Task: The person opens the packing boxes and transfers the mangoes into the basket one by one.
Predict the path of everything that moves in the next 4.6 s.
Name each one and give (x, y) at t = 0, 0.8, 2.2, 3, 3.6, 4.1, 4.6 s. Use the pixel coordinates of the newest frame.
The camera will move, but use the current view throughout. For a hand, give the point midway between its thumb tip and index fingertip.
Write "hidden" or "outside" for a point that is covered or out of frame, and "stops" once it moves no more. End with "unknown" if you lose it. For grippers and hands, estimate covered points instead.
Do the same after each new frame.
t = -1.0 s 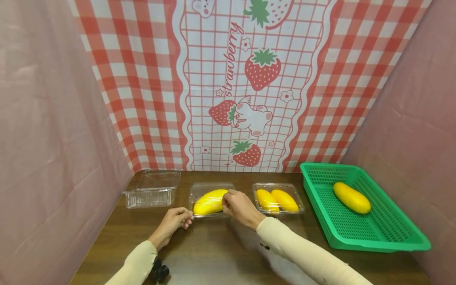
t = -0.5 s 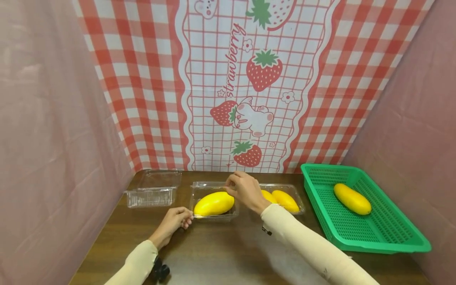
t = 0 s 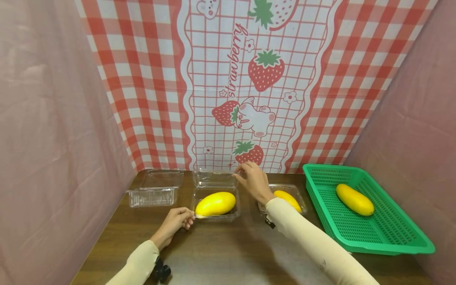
right hand: (239, 174) (242, 168) (243, 188) (243, 188) (243, 188) (233, 190) (226, 203)

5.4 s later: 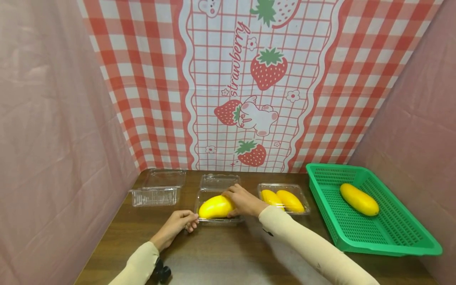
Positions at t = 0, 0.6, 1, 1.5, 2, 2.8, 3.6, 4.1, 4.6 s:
large yellow mango: (218, 207) (218, 207) (218, 207) (218, 202) (221, 196) (231, 189) (245, 183) (253, 179) (263, 175)
right hand: (228, 205) (229, 206) (229, 206) (230, 202) (233, 196) (243, 190) (256, 185) (264, 182) (274, 179)

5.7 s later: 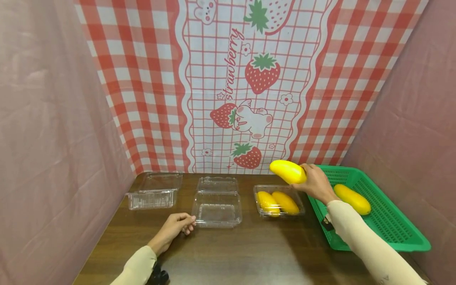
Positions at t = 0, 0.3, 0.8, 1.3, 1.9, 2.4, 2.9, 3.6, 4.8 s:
large yellow mango: (289, 172) (299, 171) (310, 171) (321, 173) (330, 180) (332, 187) (331, 190) (330, 197) (331, 201)
right hand: (299, 176) (308, 176) (318, 177) (329, 181) (339, 188) (342, 196) (341, 200) (337, 204) (320, 188)

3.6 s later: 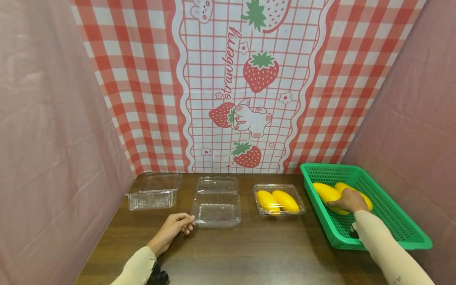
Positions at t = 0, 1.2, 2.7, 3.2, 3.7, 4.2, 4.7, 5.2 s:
left hand: (200, 219) (198, 217) (235, 225) (255, 225) (263, 217) (266, 213) stops
right hand: (337, 202) (320, 187) (272, 208) (268, 206) (267, 207) (267, 210) stops

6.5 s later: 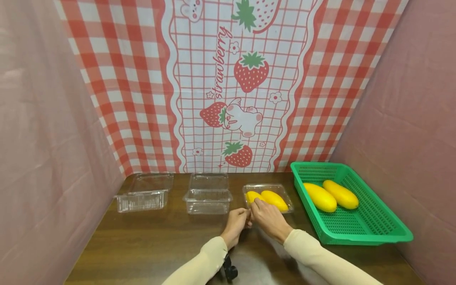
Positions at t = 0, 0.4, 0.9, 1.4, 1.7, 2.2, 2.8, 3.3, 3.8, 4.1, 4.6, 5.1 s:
right hand: (259, 210) (264, 209) (271, 210) (282, 210) (282, 209) (281, 208) (282, 207) (282, 205) (284, 185) (287, 174) (290, 167) (286, 172)

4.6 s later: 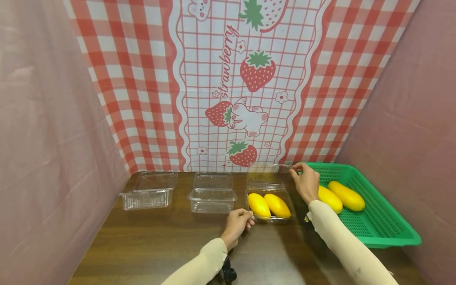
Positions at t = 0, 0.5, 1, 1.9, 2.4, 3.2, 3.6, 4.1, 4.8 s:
right hand: (295, 168) (291, 172) (288, 179) (288, 187) (288, 188) (280, 185) (276, 197) (279, 208) (279, 207)

